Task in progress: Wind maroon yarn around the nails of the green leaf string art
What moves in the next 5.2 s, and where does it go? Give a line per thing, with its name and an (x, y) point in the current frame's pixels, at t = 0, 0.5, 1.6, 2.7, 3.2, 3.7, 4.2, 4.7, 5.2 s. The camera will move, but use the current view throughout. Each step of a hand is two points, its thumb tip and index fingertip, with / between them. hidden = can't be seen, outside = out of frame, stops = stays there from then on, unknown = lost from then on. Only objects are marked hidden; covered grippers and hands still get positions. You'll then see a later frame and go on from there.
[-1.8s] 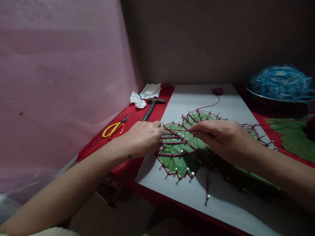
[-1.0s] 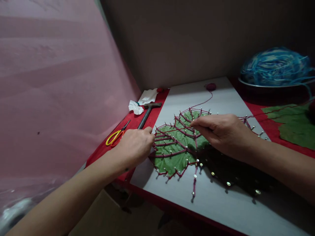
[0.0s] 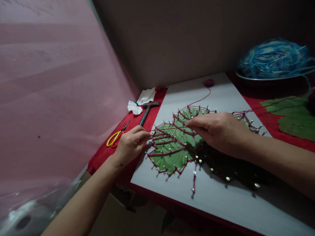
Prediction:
maroon yarn strand: (169, 130) (169, 133) (148, 138) (152, 134) (162, 131) (150, 138) (145, 141) stops
left hand: (150, 136)/(152, 137) (150, 142)/(144, 147) (148, 143)/(140, 148) (141, 149)/(145, 156) (151, 135)/(153, 138) (142, 144)/(141, 150) stops
right hand: (192, 126)/(189, 131) (195, 130)/(188, 132) (154, 160)/(155, 147) (155, 128)/(161, 131) (170, 134)/(175, 137) (165, 134)/(163, 135) (145, 161)/(150, 151) (144, 162)/(151, 152) (146, 163)/(153, 153)

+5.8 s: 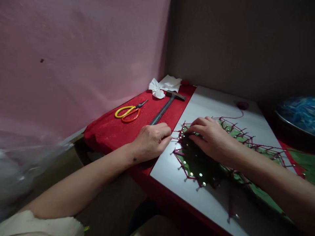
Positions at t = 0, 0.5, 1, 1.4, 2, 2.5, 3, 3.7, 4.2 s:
maroon yarn strand: (177, 133) (191, 135) (212, 143) (218, 147) (210, 145) (203, 145) (184, 141) (177, 138) (177, 141)
left hand: (170, 136)/(166, 142) (170, 141)/(168, 148) (182, 145)/(178, 150) (186, 151)/(180, 152) (193, 138)/(185, 140) (180, 140)/(181, 145) (170, 145)/(177, 144) (170, 145)/(173, 144) (170, 148)/(172, 146)
right hand: (190, 134)/(186, 135) (217, 135)/(209, 136) (246, 153)/(231, 149) (253, 153)/(237, 150) (242, 157)/(225, 152) (233, 155)/(218, 155) (206, 146)/(192, 144) (189, 144)/(187, 146) (190, 143)/(189, 147)

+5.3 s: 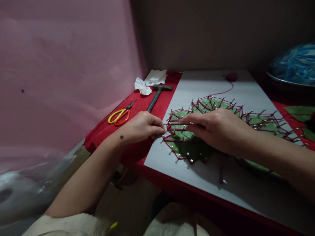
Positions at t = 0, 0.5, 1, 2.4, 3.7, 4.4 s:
maroon yarn strand: (172, 125) (169, 136) (179, 147) (183, 168) (178, 159) (164, 139)
left hand: (165, 132)/(165, 135) (157, 141)/(159, 143) (160, 147)/(161, 148) (164, 153)/(170, 148) (171, 151)/(173, 149) (166, 154)/(171, 154)
right hand: (189, 126)/(181, 126) (191, 133)/(185, 138) (209, 150)/(200, 157) (219, 208)/(216, 214) (191, 174)/(197, 194) (167, 130)/(166, 136)

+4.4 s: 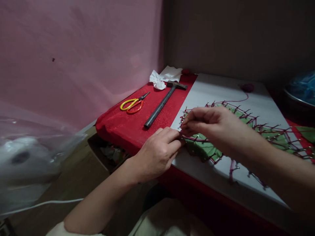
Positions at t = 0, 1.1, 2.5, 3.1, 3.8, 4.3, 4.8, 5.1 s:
maroon yarn strand: (182, 132) (187, 152) (186, 148) (189, 150) (199, 156) (198, 136) (196, 156) (197, 164)
left hand: (180, 148)/(183, 148) (177, 156)/(184, 146) (175, 133)/(175, 134) (173, 134)/(179, 128) (195, 152)/(198, 149) (193, 151)/(199, 150) (191, 160)/(188, 160) (187, 175)/(193, 164)
right hand: (188, 124)/(187, 129) (213, 188)/(191, 195) (219, 190)/(195, 190) (223, 186)/(198, 193) (221, 158)/(212, 168) (200, 129)/(199, 135) (215, 163)/(210, 178) (217, 186)/(206, 187)

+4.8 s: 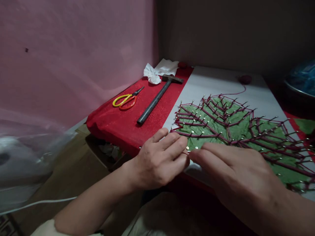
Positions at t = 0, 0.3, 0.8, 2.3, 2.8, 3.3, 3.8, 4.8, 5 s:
maroon yarn strand: (188, 152) (190, 161) (194, 166) (193, 153) (197, 158) stops
left hand: (183, 156)/(181, 157) (179, 172)/(186, 161) (186, 152)/(188, 155) (185, 149)/(184, 156) (188, 155)/(194, 151) (187, 164)/(193, 154) (181, 154)/(192, 145) (180, 162)/(197, 153) (179, 164)/(196, 156)
right hand: (206, 160)/(202, 176) (209, 183)/(199, 184) (220, 192)/(206, 196) (213, 168)/(206, 180) (208, 181)/(199, 166) (209, 182)/(198, 167) (220, 186)/(204, 169) (216, 183)/(201, 165) (211, 178)/(200, 170)

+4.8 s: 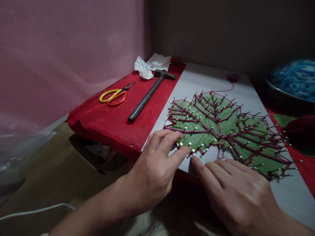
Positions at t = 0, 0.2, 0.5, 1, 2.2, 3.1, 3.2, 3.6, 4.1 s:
maroon yarn strand: (191, 155) (191, 155) (192, 156) (197, 158) (200, 151) (210, 155) (210, 154) (199, 150) (205, 155)
left hand: (173, 159)/(190, 149) (173, 161)/(189, 152) (176, 163)/(189, 152) (192, 150)/(192, 153) (189, 151)/(199, 149) (194, 158)/(199, 154) (193, 158)/(199, 154) (193, 157)/(196, 154) (192, 157)/(204, 151)
right hand: (208, 178)/(194, 161) (203, 172)/(193, 166) (210, 177)/(197, 167) (219, 167)/(207, 174) (211, 169)/(201, 160) (232, 170)/(225, 177) unknown

